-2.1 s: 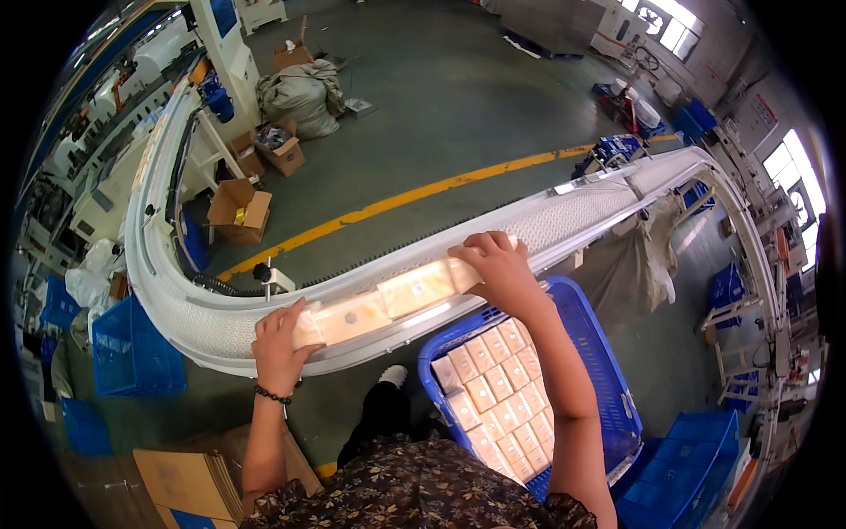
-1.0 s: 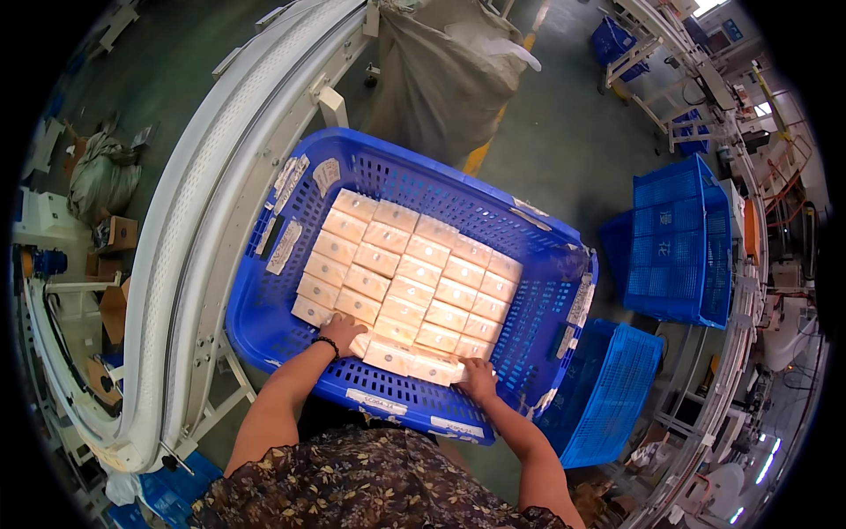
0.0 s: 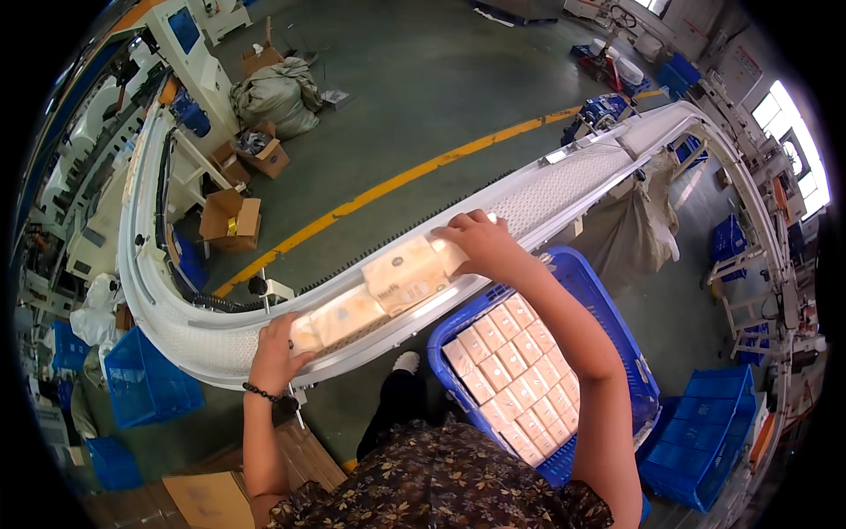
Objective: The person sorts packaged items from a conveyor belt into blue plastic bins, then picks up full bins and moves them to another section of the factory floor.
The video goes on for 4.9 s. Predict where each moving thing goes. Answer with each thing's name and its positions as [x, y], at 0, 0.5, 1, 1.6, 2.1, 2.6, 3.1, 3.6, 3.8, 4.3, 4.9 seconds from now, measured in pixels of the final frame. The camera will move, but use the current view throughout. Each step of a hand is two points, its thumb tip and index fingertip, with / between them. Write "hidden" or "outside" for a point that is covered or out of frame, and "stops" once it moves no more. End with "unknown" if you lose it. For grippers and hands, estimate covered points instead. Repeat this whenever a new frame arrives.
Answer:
row of cream tissue packs: [393, 284] [338, 346] hidden hidden hidden hidden hidden hidden hidden hidden hidden
row of cream tissue packs: [562, 346] [562, 346] [558, 349] [551, 353] [586, 353] [527, 387] [528, 389] [564, 330] [468, 292] [379, 291] hidden
single cream tissue pack: hidden hidden hidden hidden [572, 327] [572, 327] [572, 327] [572, 327] [572, 327] [572, 327] [543, 330]
left hand: [309, 360]/[292, 314] [489, 341]/[494, 320] [518, 303]/[524, 296] [514, 317]/[529, 306] [534, 312]/[551, 308] [476, 352]/[493, 340] [486, 361]/[501, 345] [453, 340]/[468, 310] [341, 366]/[329, 329] [260, 361]/[247, 319] [530, 337]/[543, 321]
right hand: [457, 273]/[436, 232] [591, 368]/[601, 359] [582, 401]/[593, 391] [571, 402]/[583, 389] [611, 414]/[624, 398] [558, 434]/[572, 417] [549, 432]/[566, 418] [644, 368]/[664, 352] [570, 291]/[570, 261] [440, 288]/[435, 243] [564, 380]/[575, 369]

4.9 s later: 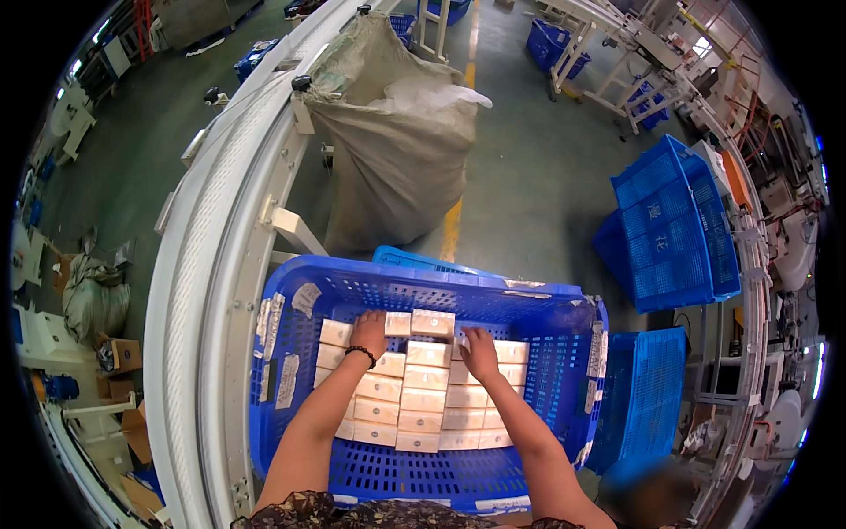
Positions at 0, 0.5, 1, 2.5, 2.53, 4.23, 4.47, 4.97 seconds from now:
row of cream tissue packs: [428, 353] [428, 353] [428, 353] [428, 350] [428, 350] [182, 478] [192, 470] outside
single cream tissue pack: [432, 323] [430, 328] [424, 324] [475, 342] [475, 341] hidden hidden hidden
single cream tissue pack: [390, 323] [394, 337] [393, 341] [386, 340] [386, 341] hidden hidden hidden
left hand: [384, 340]/[383, 312] [386, 331]/[394, 324] [382, 352]/[395, 328] [356, 351]/[373, 323] [356, 351]/[373, 323] outside outside [342, 403]/[348, 377]
right hand: [461, 348]/[463, 327] [445, 347]/[444, 322] [447, 340]/[449, 315] [488, 363]/[483, 334] [486, 362]/[482, 335] [185, 421]/[149, 425] [203, 448]/[147, 425] [501, 376]/[503, 357]

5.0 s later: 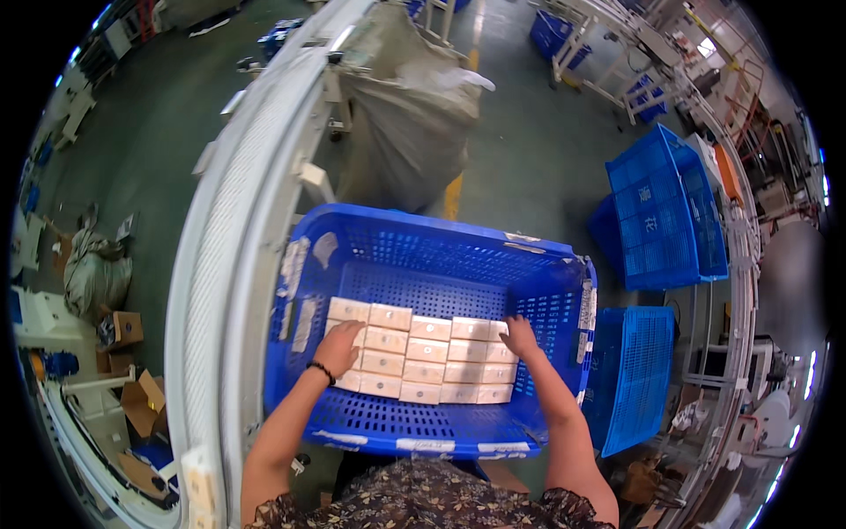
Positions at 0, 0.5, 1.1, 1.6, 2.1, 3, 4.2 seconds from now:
row of cream tissue packs: [430, 328] [427, 329] [431, 321] [355, 358] [201, 411] hidden hidden
row of cream tissue packs: [427, 350] [427, 350] [427, 350] [427, 350] [427, 350] [424, 351] [209, 424]
left hand: [354, 349]/[361, 323] [361, 327]/[377, 303] [361, 316]/[377, 303] [251, 427]/[244, 398] [225, 508]/[190, 483] [347, 342]/[362, 322] [199, 498]/[173, 482]
right hand: [499, 334]/[502, 316] [486, 345]/[480, 319] [488, 342]/[484, 317] [543, 308]/[523, 294] [219, 357]/[175, 359] [494, 367]/[490, 341] [395, 289]/[322, 275]

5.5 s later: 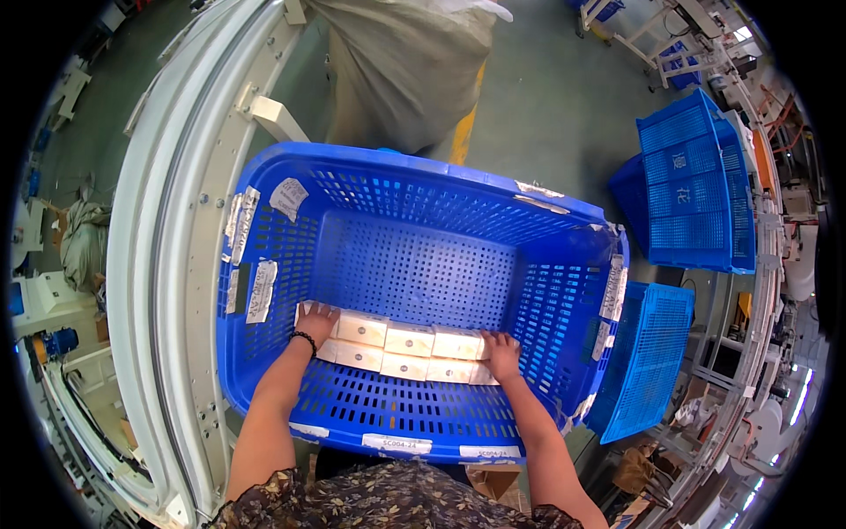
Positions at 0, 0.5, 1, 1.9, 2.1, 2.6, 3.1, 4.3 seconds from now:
row of cream tissue packs: [408, 340] [414, 334] [151, 458] [139, 502] [139, 502] hidden hidden hidden
row of cream tissue packs: [404, 368] [404, 368] [404, 368] [404, 368] [394, 367] [402, 361] [355, 383] hidden
left hand: [327, 322]/[334, 309] [324, 327]/[334, 311] [167, 471]/[134, 456] [191, 462]/[174, 444] [322, 375]/[334, 355] [333, 351]/[344, 332] [273, 360]/[277, 334] unknown
right hand: [483, 363]/[485, 331] [505, 354]/[505, 328] [573, 326]/[524, 297] [425, 310]/[424, 279] [488, 382]/[486, 353] [477, 381]/[480, 356] [569, 349]/[575, 321] [271, 390]/[223, 350]

